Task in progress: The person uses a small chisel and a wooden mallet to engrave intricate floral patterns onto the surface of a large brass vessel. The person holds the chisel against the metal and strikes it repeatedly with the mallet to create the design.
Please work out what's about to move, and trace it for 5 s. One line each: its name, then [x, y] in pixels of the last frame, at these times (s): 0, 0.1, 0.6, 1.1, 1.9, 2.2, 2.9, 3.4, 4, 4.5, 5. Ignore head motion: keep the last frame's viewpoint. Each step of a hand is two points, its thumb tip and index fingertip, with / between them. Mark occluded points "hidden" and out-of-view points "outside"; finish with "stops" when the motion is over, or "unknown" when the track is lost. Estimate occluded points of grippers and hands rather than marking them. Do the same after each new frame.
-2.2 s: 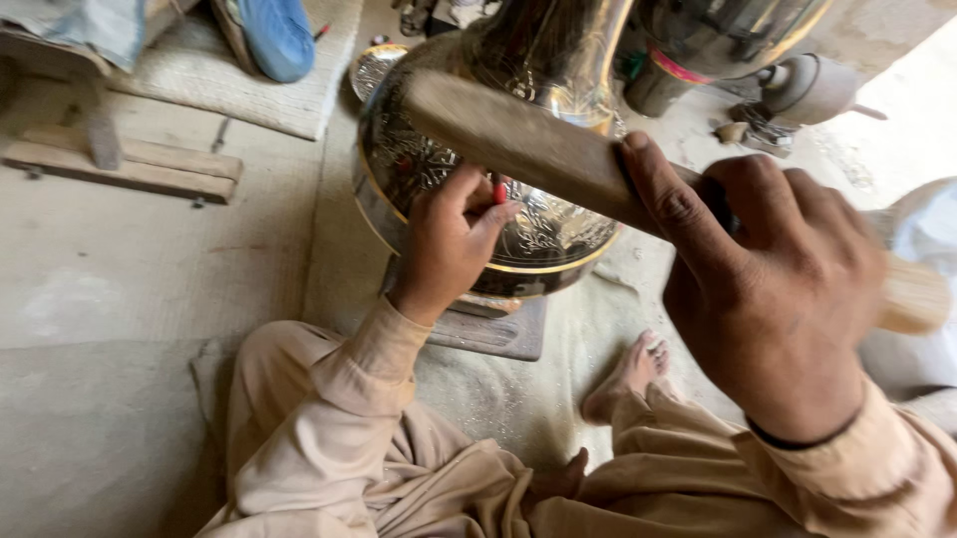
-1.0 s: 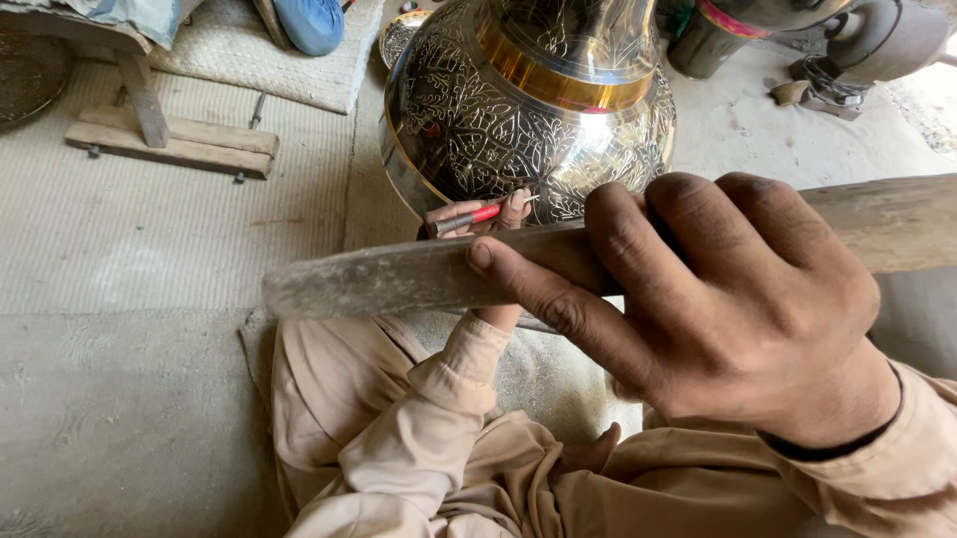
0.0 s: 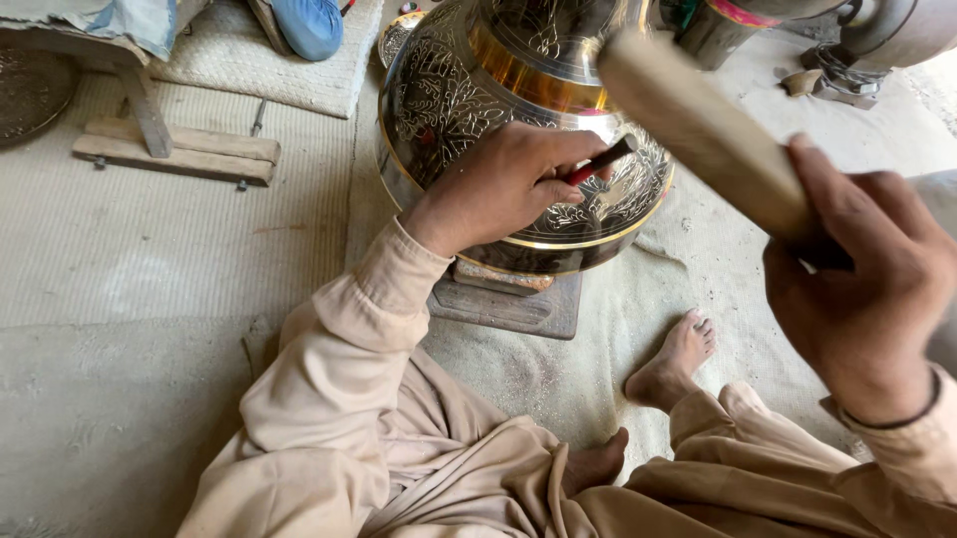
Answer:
small metal chisel with red band: [592, 164] [602, 170] [564, 123] [558, 132] [503, 167] [486, 205] [519, 188] [545, 174] [511, 175] [532, 173] [512, 196]
flat wooden mallet stick: [736, 157] [756, 167] [763, 125] [735, 101] [669, 134] [640, 149] [576, 188] [658, 165] [662, 157] [662, 145] [559, 205]
left hand: [586, 195]/[600, 167] [590, 196]/[617, 166] [569, 169]/[580, 91] [570, 172]/[576, 114] [538, 173]/[518, 150] [524, 205]/[494, 198] [541, 189]/[525, 184] [565, 187]/[551, 169] [541, 185]/[523, 162] [552, 188]/[542, 165] [527, 200]/[512, 193]
right hand: [793, 235]/[811, 157] [776, 230]/[784, 158] [755, 204]/[794, 112] [792, 200]/[770, 96] [797, 171]/[722, 106] [738, 175]/[674, 121] [715, 209]/[638, 142] [783, 201]/[724, 132] [774, 178]/[706, 123] [791, 189]/[730, 123] [669, 219]/[617, 162]

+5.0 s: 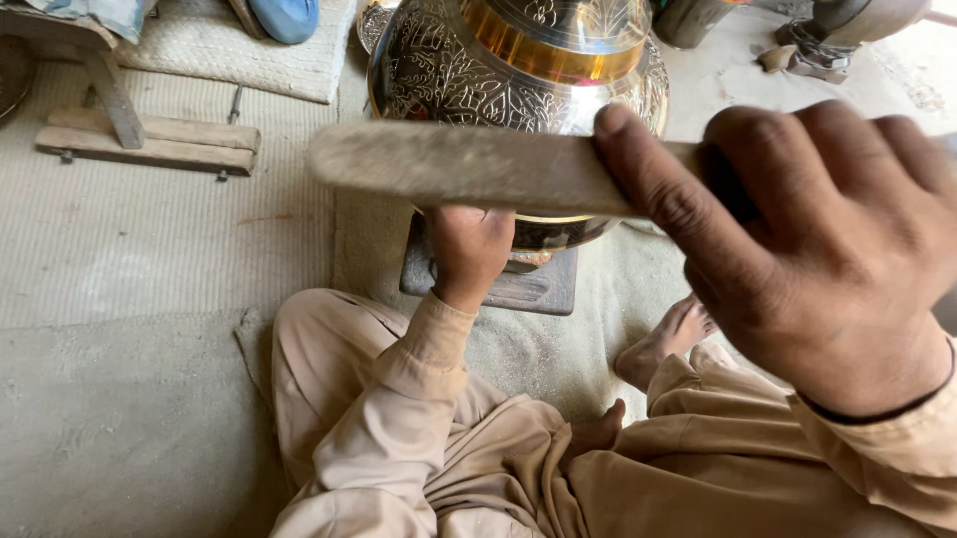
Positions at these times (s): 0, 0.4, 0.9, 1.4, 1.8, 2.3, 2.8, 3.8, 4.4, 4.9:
small metal chisel with red band: [509, 177] [495, 193] [480, 211] [520, 158] [531, 170] [525, 172] [498, 194] hidden [591, 158] [508, 144]
flat wooden mallet stick: [568, 175] [585, 216] [544, 289] [675, 132] [656, 144] [640, 152] [549, 239] [570, 215] [722, 148] [712, 143]
left hand: [523, 180]/[508, 174] [521, 195]/[502, 184] [512, 189]/[476, 193] [545, 169]/[533, 138] [548, 176]/[535, 156] [543, 177]/[529, 171] [531, 202]/[513, 188] [531, 194]/[511, 188] [591, 181]/[600, 148] [541, 158]/[530, 124]
right hand: [679, 185]/[629, 127] [621, 222]/[544, 163] [576, 291]/[492, 255] [762, 147]/[709, 100] [782, 150]/[725, 109] [753, 181]/[676, 125] [666, 214]/[578, 186] [655, 226]/[593, 176] [802, 211]/[799, 138] [775, 186]/[761, 122]

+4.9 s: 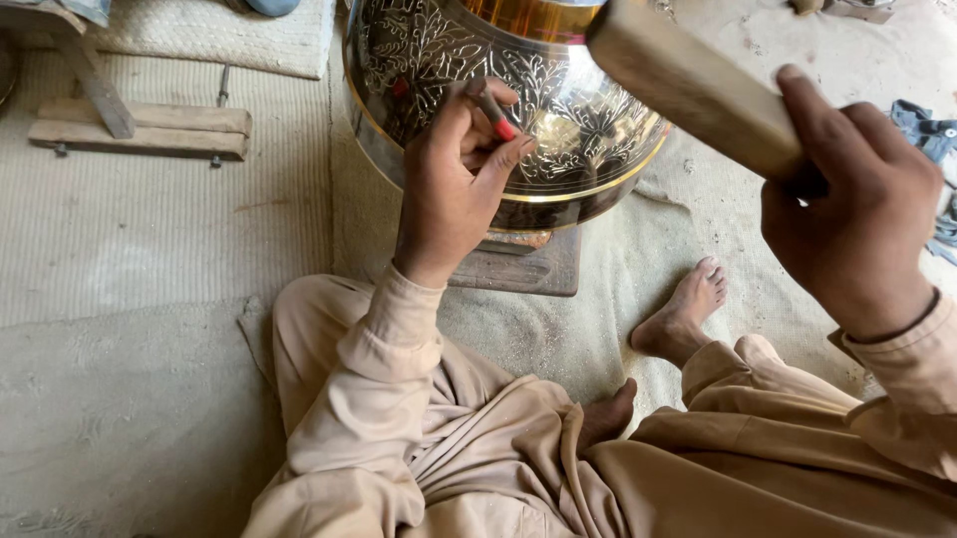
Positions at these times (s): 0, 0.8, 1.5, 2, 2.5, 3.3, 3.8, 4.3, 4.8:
small metal chisel with red band: [498, 120] [514, 136] [482, 173] [490, 188] [532, 160] [511, 170] [498, 176] [490, 188] [481, 202]
flat wooden mallet stick: [725, 109] [641, 92] [606, 144] [562, 223] [646, 137] [613, 179] [636, 137] [565, 247] [528, 286]
left hand: [534, 133]/[520, 97] [544, 144]/[516, 138] [524, 168]/[504, 165] [530, 183]/[502, 176] [543, 173]/[532, 156] [539, 190]/[525, 178] [531, 180]/[508, 170] [529, 211]/[525, 189] [500, 200]/[495, 184]
right hand: [796, 155]/[782, 82] [806, 147]/[749, 70] [761, 145]/[670, 88] [682, 212]/[617, 168] [776, 149]/[694, 83] [732, 163]/[670, 106] [764, 137]/[687, 84] [684, 211]/[621, 159] [631, 251]/[553, 213]

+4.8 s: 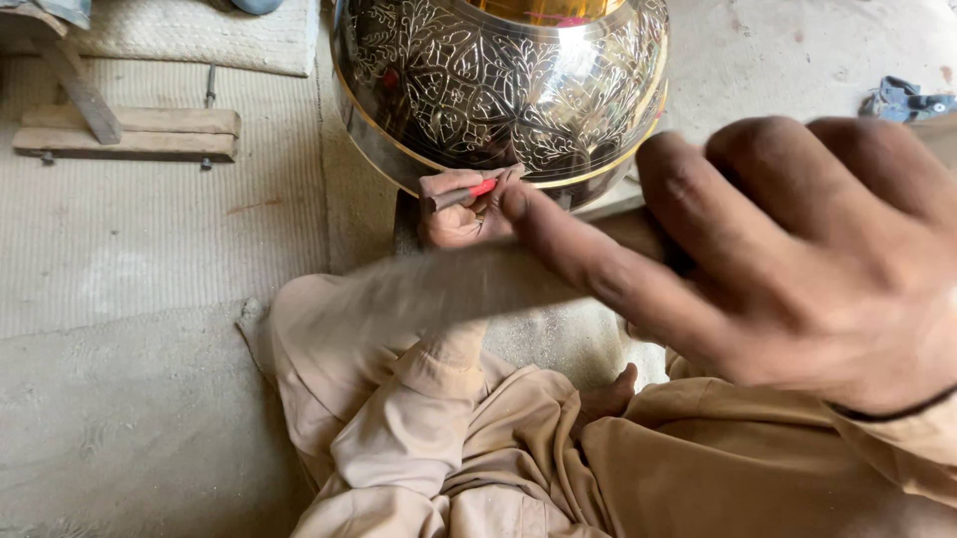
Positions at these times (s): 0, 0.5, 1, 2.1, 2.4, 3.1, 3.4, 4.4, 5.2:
small metal chisel with red band: [473, 191] [485, 200] [421, 214] [537, 109] [501, 112] [494, 125] [516, 113] [592, 145] [569, 125]
flat wooden mallet stick: [516, 273] [503, 312] [630, 155] [714, 64] [653, 84] [635, 100] [657, 90] [725, 136] [717, 122]
left hand: [492, 189]/[487, 173] [525, 193]/[489, 192] [488, 176]/[453, 174] [545, 144]/[552, 91] [524, 138]/[509, 113] [526, 142]/[507, 112] [536, 144]/[529, 95] [563, 153]/[619, 131] [561, 157]/[593, 106]
right hand: [621, 234]/[538, 197] [608, 237]/[510, 216] [720, 157]/[685, 94] [752, 128]/[771, 96] [754, 101]/[751, 66] [735, 111]/[722, 90] [708, 119]/[715, 92] [701, 173]/[733, 158] [686, 176]/[730, 167]

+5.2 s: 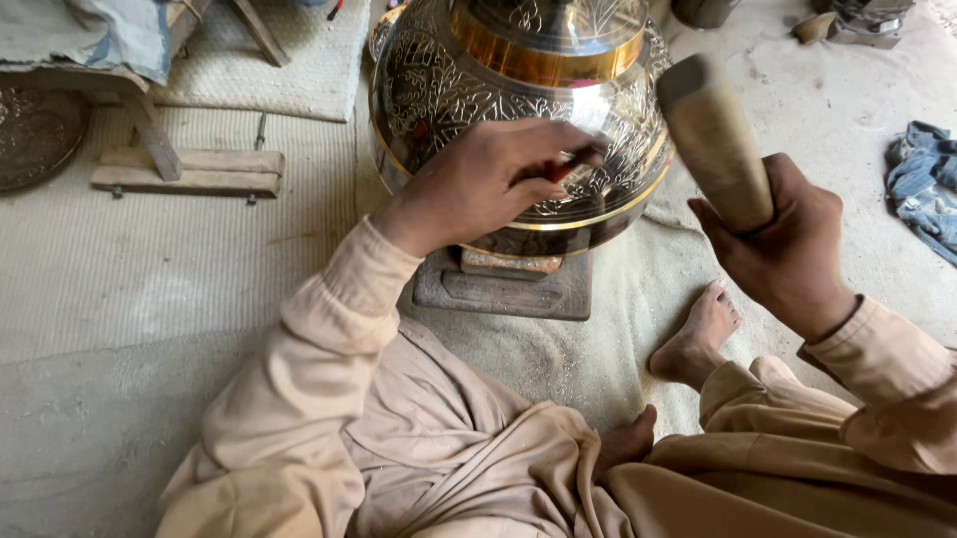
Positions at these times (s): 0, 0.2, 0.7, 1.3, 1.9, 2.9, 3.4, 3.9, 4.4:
small metal chisel with red band: [570, 164] [557, 160] [562, 171] [553, 147] [524, 144] [517, 160] [530, 170] [555, 162] [572, 193]
flat wooden mallet stick: [724, 155] [702, 154] [708, 163] [693, 134] [688, 106] [736, 119] [669, 146] [725, 136] [686, 186]
left hand: [564, 194]/[591, 147] [559, 193]/[578, 136] [555, 189]/[584, 141] [560, 175]/[567, 123] [547, 167]/[539, 122] [542, 183]/[530, 146] [546, 185]/[541, 135] [559, 190]/[565, 145] [570, 198]/[615, 177]
right hand: [696, 207]/[740, 198] [681, 223]/[725, 205] [677, 214]/[732, 196] [732, 167]/[756, 132] [738, 146]/[746, 118] [715, 190]/[767, 170] [729, 166]/[737, 132] [733, 180]/[752, 145] [709, 210]/[742, 199]

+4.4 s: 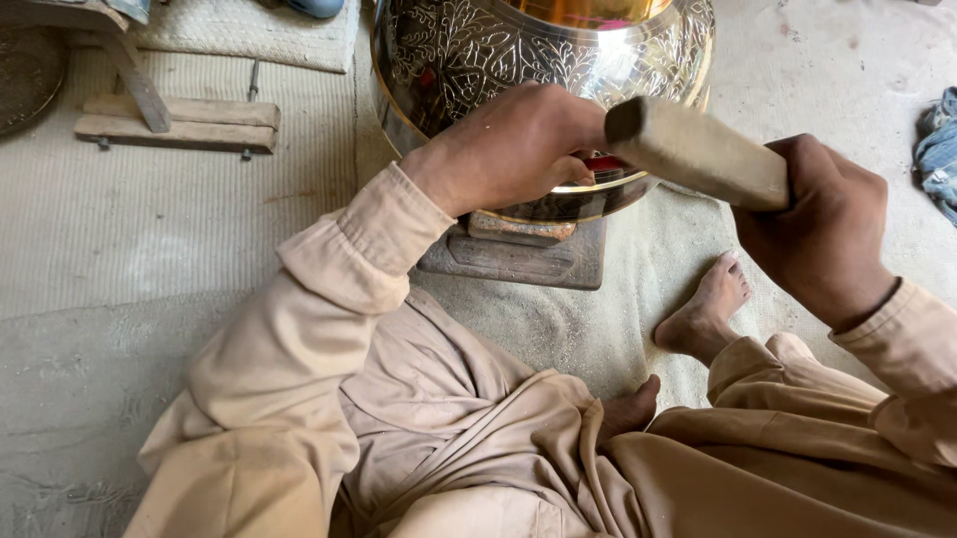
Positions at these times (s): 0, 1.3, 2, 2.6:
small metal chisel with red band: [595, 163] [542, 146] [549, 120] [586, 121]
flat wooden mallet stick: [715, 160] [692, 103] [601, 177] [742, 96]
left hand: [592, 168]/[644, 146] [562, 160]/[551, 141] [570, 171]/[552, 103] [592, 148]/[602, 93]
right hand: [737, 187]/[775, 176] [782, 131]/[777, 101] [716, 157]/[701, 112] [794, 134]/[812, 111]

